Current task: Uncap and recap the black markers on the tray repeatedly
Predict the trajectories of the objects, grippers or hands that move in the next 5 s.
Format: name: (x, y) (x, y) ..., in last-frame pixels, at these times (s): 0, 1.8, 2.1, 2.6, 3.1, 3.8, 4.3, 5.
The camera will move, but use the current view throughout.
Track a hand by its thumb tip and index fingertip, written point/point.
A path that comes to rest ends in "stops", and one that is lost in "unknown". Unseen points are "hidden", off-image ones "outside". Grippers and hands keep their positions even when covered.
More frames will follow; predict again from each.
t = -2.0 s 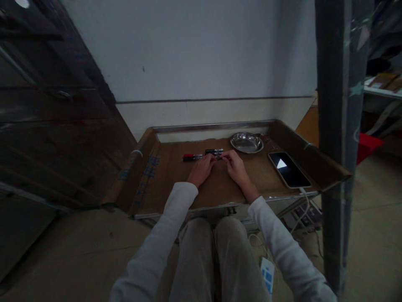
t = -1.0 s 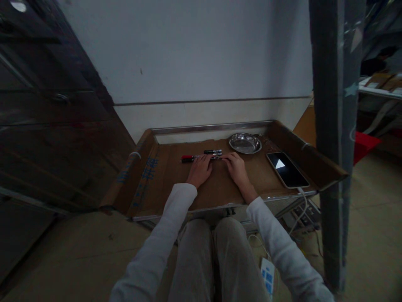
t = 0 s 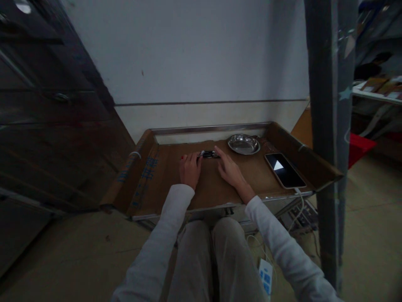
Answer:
right hand: (222, 164)/(216, 149) (224, 161)/(223, 158) (224, 160)/(224, 158) (224, 160)/(225, 158) (223, 160)/(224, 159) (222, 160)/(223, 159) (221, 160)/(220, 161) (219, 162)/(217, 160)

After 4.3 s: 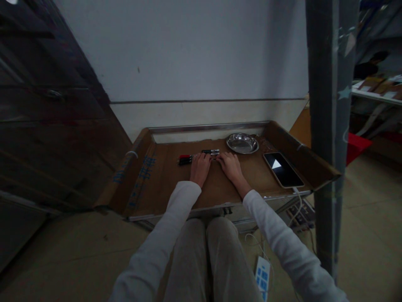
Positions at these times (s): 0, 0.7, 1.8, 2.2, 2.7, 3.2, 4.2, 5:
black marker: (211, 155) (211, 156) (210, 157) (210, 157) (195, 161) (190, 166) stops
left hand: (211, 160)/(210, 160) (211, 159)/(213, 159) (213, 161)/(214, 157) (213, 161)/(214, 157) (200, 162)/(198, 159) (195, 164)/(195, 162) (210, 159)/(211, 156) (209, 159)/(210, 159)
right hand: (219, 159)/(218, 160) (217, 161)/(215, 159) (224, 159)/(221, 156) (224, 160)/(220, 155) (219, 164)/(216, 147) (219, 160)/(215, 154) (221, 160)/(220, 156) (220, 159)/(219, 157)

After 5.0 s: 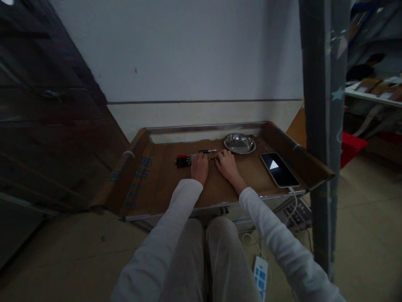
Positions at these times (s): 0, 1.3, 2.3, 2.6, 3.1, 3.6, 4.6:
black marker: (208, 151) (209, 154) (208, 154) (195, 161) (186, 168) stops
left hand: (206, 159)/(208, 159) (215, 160)/(216, 154) (207, 157)/(211, 152) (199, 164)/(199, 159) (191, 169)/(191, 164) (207, 174)/(210, 174) (207, 174)/(210, 175)
right hand: (217, 159)/(217, 158) (220, 156)/(217, 154) (219, 159)/(215, 147) (216, 165)/(215, 145) (218, 169)/(214, 161) stops

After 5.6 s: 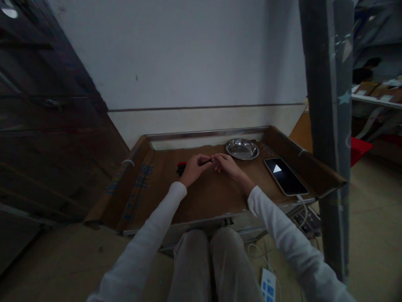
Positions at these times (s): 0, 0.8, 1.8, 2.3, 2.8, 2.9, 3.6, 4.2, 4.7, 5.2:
black marker: (187, 175) (187, 175) (187, 175) (187, 175) (187, 175) (187, 175) (201, 174) (210, 169) (210, 164) (208, 164)
black marker: (208, 162) (203, 151) (211, 162) stops
left hand: (210, 164)/(208, 159) (198, 147)/(196, 145) (210, 168)/(211, 164) (208, 163)/(208, 159) (208, 163)/(207, 160) (206, 164)/(205, 161) (206, 174)/(205, 170) (215, 169)/(210, 157) (210, 166)/(209, 157) (209, 166)/(206, 154)
right hand: (217, 156)/(213, 159) (217, 158)/(215, 155) (218, 169)/(214, 167) (219, 163)/(214, 159) (220, 162)/(217, 159) (220, 162)/(217, 159) (216, 162)/(215, 158) (215, 166)/(212, 162) (219, 162)/(217, 159) (217, 163)/(214, 161)

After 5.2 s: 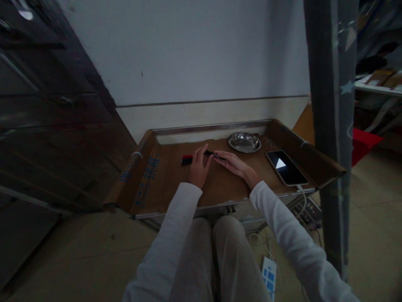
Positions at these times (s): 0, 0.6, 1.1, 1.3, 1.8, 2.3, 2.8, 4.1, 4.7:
left hand: (211, 157)/(208, 145) (206, 155)/(204, 146) (212, 161)/(215, 160) (210, 160)/(213, 158) (209, 161)/(213, 156) (214, 164)/(215, 164) (212, 161)/(214, 161) (195, 161)/(196, 159) (203, 158)/(201, 158)
right hand: (219, 154)/(216, 153) (221, 154)/(219, 150) (222, 154)/(223, 153) (219, 160)/(216, 161) (222, 158)/(217, 159) (222, 161)/(219, 159) (221, 164)/(222, 163) (218, 162)/(214, 161) (222, 154)/(218, 156)

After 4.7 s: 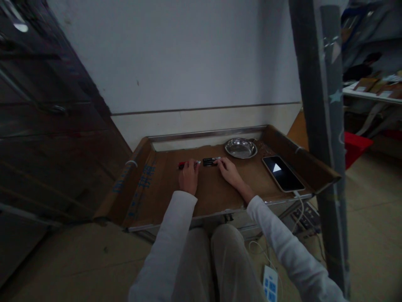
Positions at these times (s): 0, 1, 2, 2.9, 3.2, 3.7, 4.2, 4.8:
black marker: (191, 168) (205, 161) (209, 169) (212, 167) stops
black marker: (188, 166) (188, 166) (188, 166) (188, 166) (188, 166) (188, 166) (188, 167) (209, 163)
left hand: (200, 165)/(198, 165) (205, 163)/(202, 157) (208, 170)/(209, 168) (209, 170)/(211, 170) (208, 170)/(210, 170) (190, 170)/(190, 165) (191, 167)/(189, 167) (216, 165)/(211, 156)
right hand: (219, 161)/(215, 163) (217, 165)/(212, 164) (215, 175)/(210, 167) (220, 170)/(215, 169) (222, 169)/(218, 168) (225, 168)/(221, 166) (226, 166)/(223, 165) (215, 162)/(214, 160)

